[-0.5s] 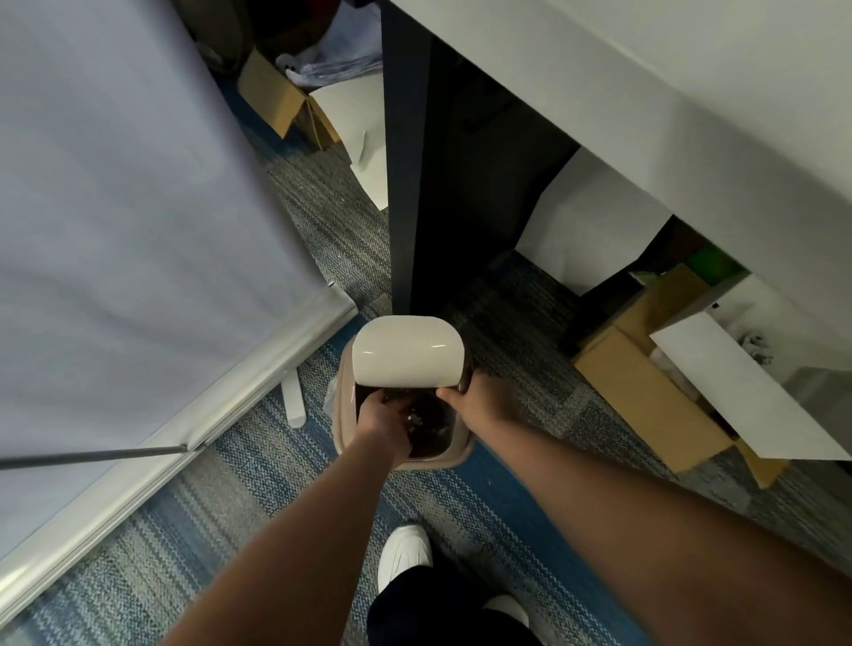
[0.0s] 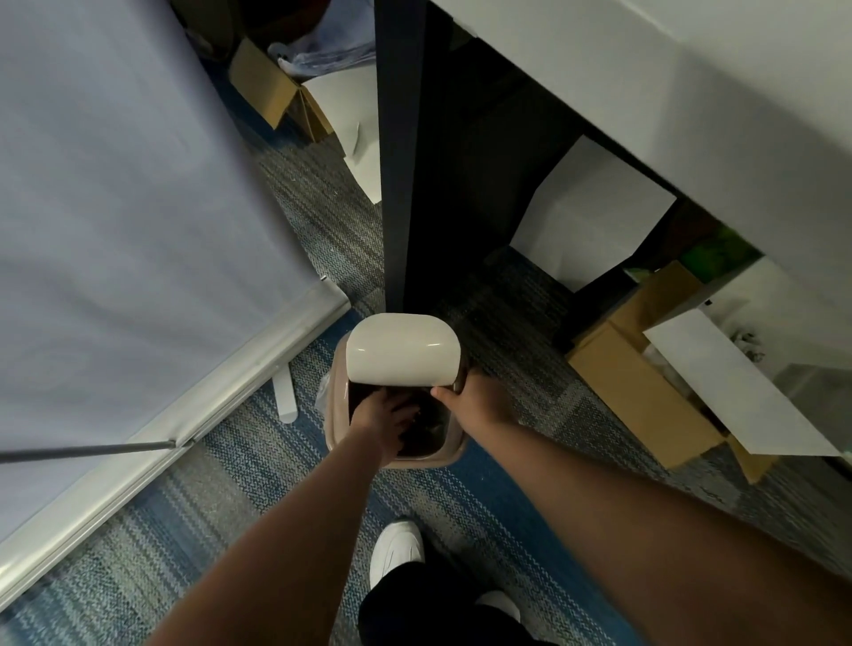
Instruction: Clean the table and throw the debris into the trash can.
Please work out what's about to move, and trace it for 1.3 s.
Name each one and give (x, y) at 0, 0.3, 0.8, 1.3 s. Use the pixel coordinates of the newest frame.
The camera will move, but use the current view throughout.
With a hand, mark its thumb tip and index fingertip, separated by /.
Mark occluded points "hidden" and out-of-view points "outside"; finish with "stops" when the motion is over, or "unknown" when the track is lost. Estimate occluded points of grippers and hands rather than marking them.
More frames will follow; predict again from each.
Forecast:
white trash can swing lid: (403, 349) (402, 347) (412, 355) (411, 372)
left hand: (394, 394)/(410, 401) (431, 374)/(396, 378) (403, 416)/(407, 412) (400, 422)/(403, 404)
right hand: (433, 386)/(455, 377) (427, 397)/(461, 376) (443, 397)/(468, 387) (459, 402)/(477, 376)

